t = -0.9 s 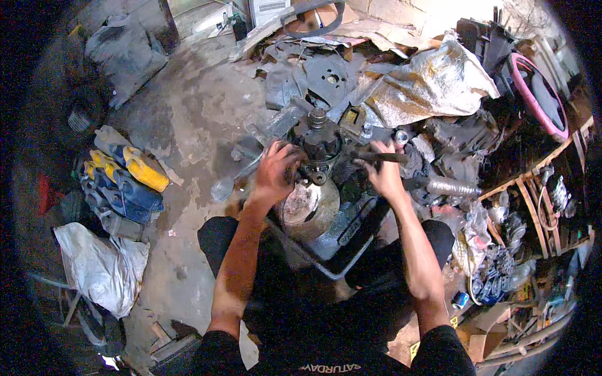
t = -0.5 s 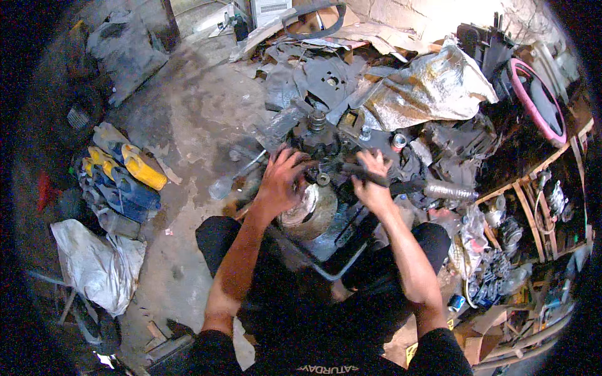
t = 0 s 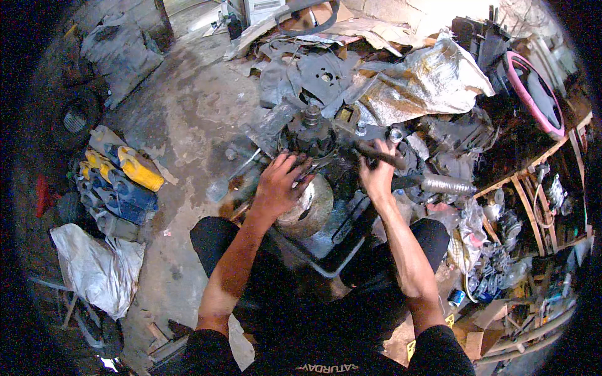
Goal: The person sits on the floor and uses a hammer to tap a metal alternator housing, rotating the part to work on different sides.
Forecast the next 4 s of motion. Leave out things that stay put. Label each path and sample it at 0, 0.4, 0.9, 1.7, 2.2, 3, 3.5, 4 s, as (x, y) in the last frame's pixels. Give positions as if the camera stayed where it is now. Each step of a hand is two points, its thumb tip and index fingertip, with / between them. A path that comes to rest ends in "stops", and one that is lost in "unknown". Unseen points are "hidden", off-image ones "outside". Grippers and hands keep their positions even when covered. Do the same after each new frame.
dark metal alternator housing: (310, 143) (308, 144) (310, 142) (306, 142) (302, 149) (297, 145) (300, 145) (303, 152)
dark hammer: (377, 154) (340, 178) (365, 159) (360, 162) (351, 169) (370, 151) (369, 151) (360, 159)
left hand: (309, 181)/(308, 163) (301, 182)/(301, 166) (303, 178)/(307, 162) (302, 171)/(300, 151) (306, 169)/(285, 150) (314, 171)/(310, 155) (295, 177)/(297, 156) (311, 183)/(306, 163)
right hand: (354, 165)/(360, 146) (332, 176)/(340, 156) (333, 167)/(342, 157) (338, 163)/(349, 154) (330, 161)/(341, 158) (343, 148)/(352, 144) (339, 149)/(346, 144) (334, 165)/(348, 154)

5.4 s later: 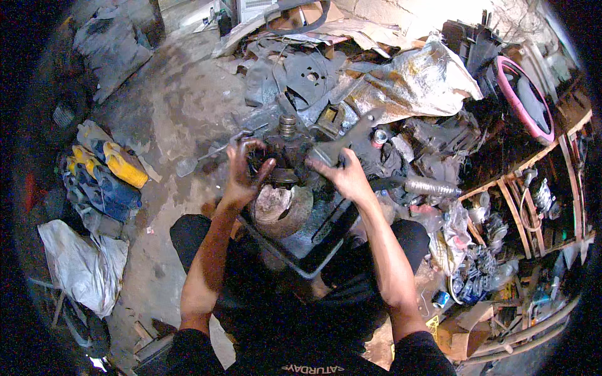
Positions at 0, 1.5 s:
left hand: (273, 167)/(264, 152) (309, 184)/(268, 142)

